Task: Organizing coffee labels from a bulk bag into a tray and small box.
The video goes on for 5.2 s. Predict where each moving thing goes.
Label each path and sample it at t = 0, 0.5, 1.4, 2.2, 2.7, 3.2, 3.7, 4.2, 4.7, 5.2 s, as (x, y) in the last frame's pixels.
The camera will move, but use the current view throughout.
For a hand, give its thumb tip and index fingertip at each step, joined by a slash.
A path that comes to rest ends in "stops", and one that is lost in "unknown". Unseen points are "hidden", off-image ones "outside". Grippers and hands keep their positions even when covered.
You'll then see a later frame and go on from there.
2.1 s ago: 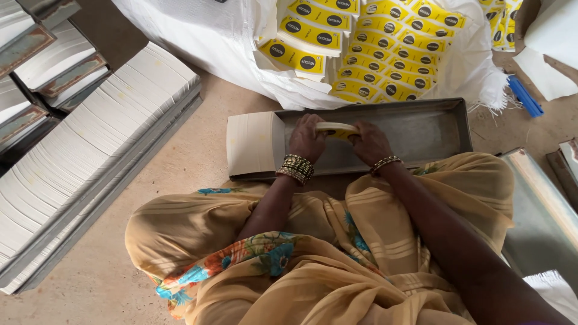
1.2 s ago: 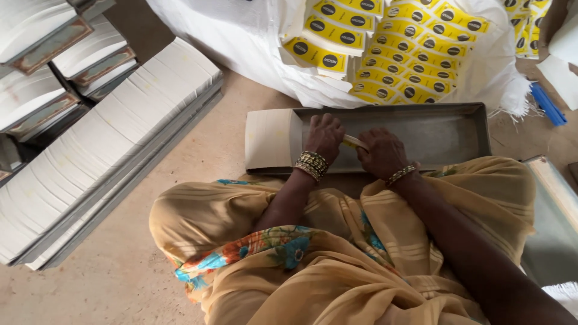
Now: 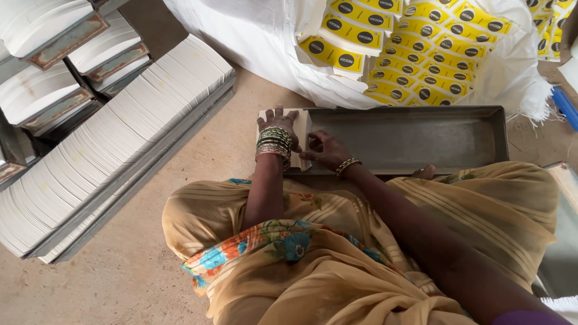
stack of yellow coffee labels: hidden hidden hidden (359, 41) (337, 33) (331, 29) (329, 12) (326, 40) (332, 15) (329, 18)
white and yellow label sheet offcut: (309, 16) (309, 16) (309, 16) outside outside outside outside outside outside outside
left hand: (301, 153)/(295, 110) (296, 140)/(288, 112) (317, 103)/(308, 96) (324, 47)/(332, 14) (325, 35)/(329, 13) (319, 37)/(324, 4) (316, 42)/(319, 5) (315, 39)/(317, 10) (315, 37)/(316, 8) (313, 37)/(314, 6)
right hand: (301, 156)/(309, 136) (306, 174)/(311, 133) (375, 137)/(376, 119) (379, 51)/(369, 35) (350, 34)/(349, 25) (349, 23)/(348, 20) (356, 15)/(358, 12) (346, 44)/(342, 32) (348, 23)/(340, 17) (349, 19)/(338, 10)

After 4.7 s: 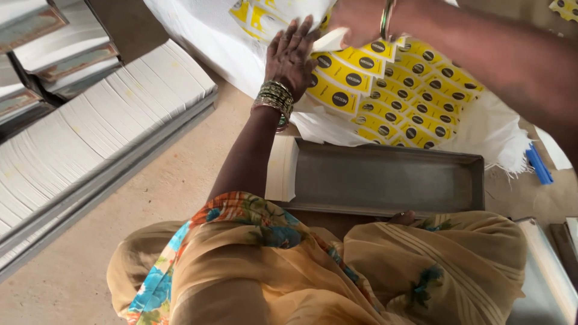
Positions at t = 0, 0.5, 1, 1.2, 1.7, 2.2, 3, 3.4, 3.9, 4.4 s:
stack of yellow coffee labels: (332, 40) (329, 42) (326, 66) (332, 47) (322, 64) (324, 43) (324, 61) (338, 30) (324, 55) (477, 15)
white and yellow label sheet offcut: (274, 15) (276, 9) (274, 12) (274, 9) (270, 12) (270, 6) (272, 0) outside (273, 2) (265, 3)
left hand: (313, 60)/(317, 31) (311, 60)/(315, 29) (311, 61)/(315, 33) (313, 59)/(316, 31) (309, 64)/(312, 32) (310, 60)/(311, 28) (308, 56)/(311, 30) (311, 58)/(313, 25) (307, 62)/(311, 33) (303, 58)/(304, 24)
right hand: (347, 50)/(340, 43) (350, 46)/(339, 35) (349, 70)/(340, 57) (348, 57)/(345, 45) (348, 67)/(342, 56) (349, 49)/(340, 40) (352, 67)/(339, 53) (352, 39)/(343, 22) (351, 64)/(343, 53) outside

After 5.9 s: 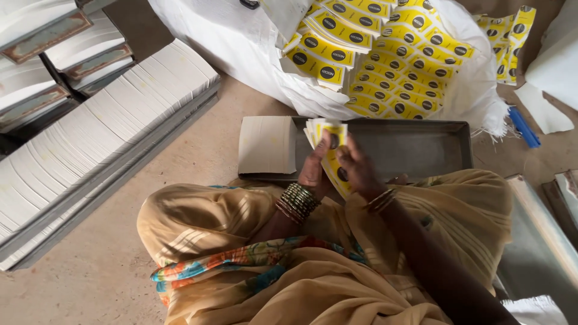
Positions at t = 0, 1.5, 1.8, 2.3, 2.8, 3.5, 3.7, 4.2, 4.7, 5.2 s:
stack of yellow coffee labels: (332, 153) (343, 153) (341, 155) (347, 149) (344, 150) (344, 144) (345, 151) (321, 140) (293, 144) hidden
left hand: (319, 135)/(339, 135) (330, 159)/(328, 137) (327, 160)/(327, 145) (327, 155)/(328, 144) (326, 154)/(328, 141) (331, 153)/(326, 143) (326, 155)/(324, 141) (292, 124)/(290, 109) (279, 128)/(269, 118) (295, 120)/(284, 109)
right hand: (343, 151)/(347, 133) (357, 167)/(360, 143) (361, 166)/(361, 149) (363, 155)/(365, 144) (359, 160)/(362, 148) (352, 149)/(356, 137) (359, 160)/(361, 144) (325, 158)/(331, 152) (288, 155)/(299, 140) (335, 136)/(339, 126)

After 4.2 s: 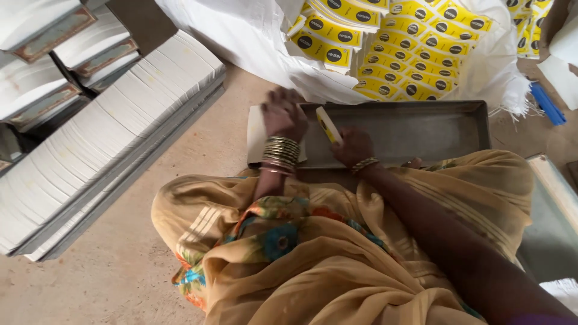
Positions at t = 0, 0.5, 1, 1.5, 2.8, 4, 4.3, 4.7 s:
stack of yellow coffee labels: (329, 126) (300, 132) hidden hidden hidden hidden hidden hidden
stack of yellow coffee labels: hidden hidden hidden hidden (323, 0) outside (324, 15) outside
white and yellow label sheet offcut: (289, 11) (289, 11) (289, 11) (289, 11) (289, 11) outside outside outside
left hand: (297, 112)/(294, 97) (284, 117)/(275, 107) (301, 108)/(289, 97) (300, 103)/(293, 99) (303, 99)/(298, 97) (299, 0)/outside (306, 16)/outside (297, 5)/outside
right hand: (334, 144)/(340, 138) (296, 143)/(307, 128) (340, 120)/(344, 110) (386, 36)/(390, 2) (339, 26)/outside outside (349, 18)/outside outside

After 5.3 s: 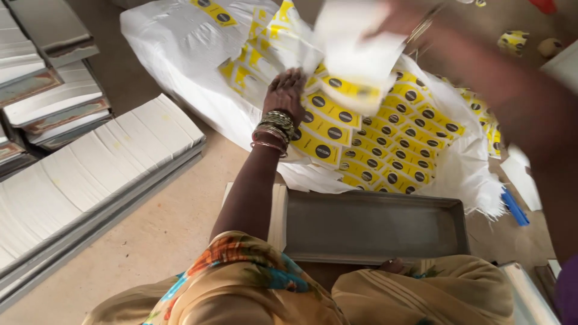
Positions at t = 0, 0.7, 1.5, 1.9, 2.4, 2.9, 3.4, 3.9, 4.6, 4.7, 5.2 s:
stack of yellow coffee labels: (357, 45) (412, 227) (360, 235) (369, 227) (345, 227) (333, 216) (340, 224) (345, 230) (347, 225) (346, 228) (348, 218)
white and yellow label sheet offcut: (269, 50) (291, 100) stops
left hand: (297, 97)/(302, 71) (357, 214)/(354, 209) (346, 235)/(340, 221) (332, 222)/(330, 216) (328, 222)/(342, 217) (341, 232)/(337, 216) (340, 236)/(336, 218) (328, 240)/(326, 227) (328, 235)/(325, 223) (326, 235)/(325, 223) (335, 243)/(332, 238)
right hand: (356, 64)/(354, 56) (421, 238)/(417, 223) (379, 243)/(365, 244) (386, 232)/(386, 223) (351, 236)/(352, 221) (346, 251)/(341, 233) (338, 236)/(342, 224) (359, 233)/(362, 220) (354, 236)/(356, 218) (356, 236)/(356, 221) (365, 220)/(365, 225)

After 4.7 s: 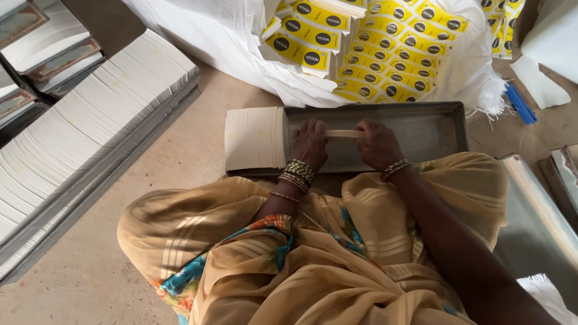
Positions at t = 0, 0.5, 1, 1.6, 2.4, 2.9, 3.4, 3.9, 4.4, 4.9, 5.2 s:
stack of yellow coffee labels: (344, 135) (346, 125) (306, 126) (290, 135) hidden hidden hidden hidden hidden hidden hidden
white and yellow label sheet offcut: (266, 13) (266, 13) (266, 13) (266, 13) (266, 13) outside outside outside outside outside outside
left hand: (325, 144)/(323, 133) (334, 150)/(331, 147) (308, 154)/(287, 144) (282, 127)/(263, 127) (336, 26)/(336, 17) outside (312, 0)/outside (311, 5)/outside (309, 7)/outside (304, 8)/outside (305, 7)/outside
right hand: (354, 141)/(354, 127) (362, 126)/(364, 135) (304, 130)/(314, 131) (286, 151)/(297, 136) (388, 36)/(391, 26) (363, 9)/outside outside outside outside outside outside

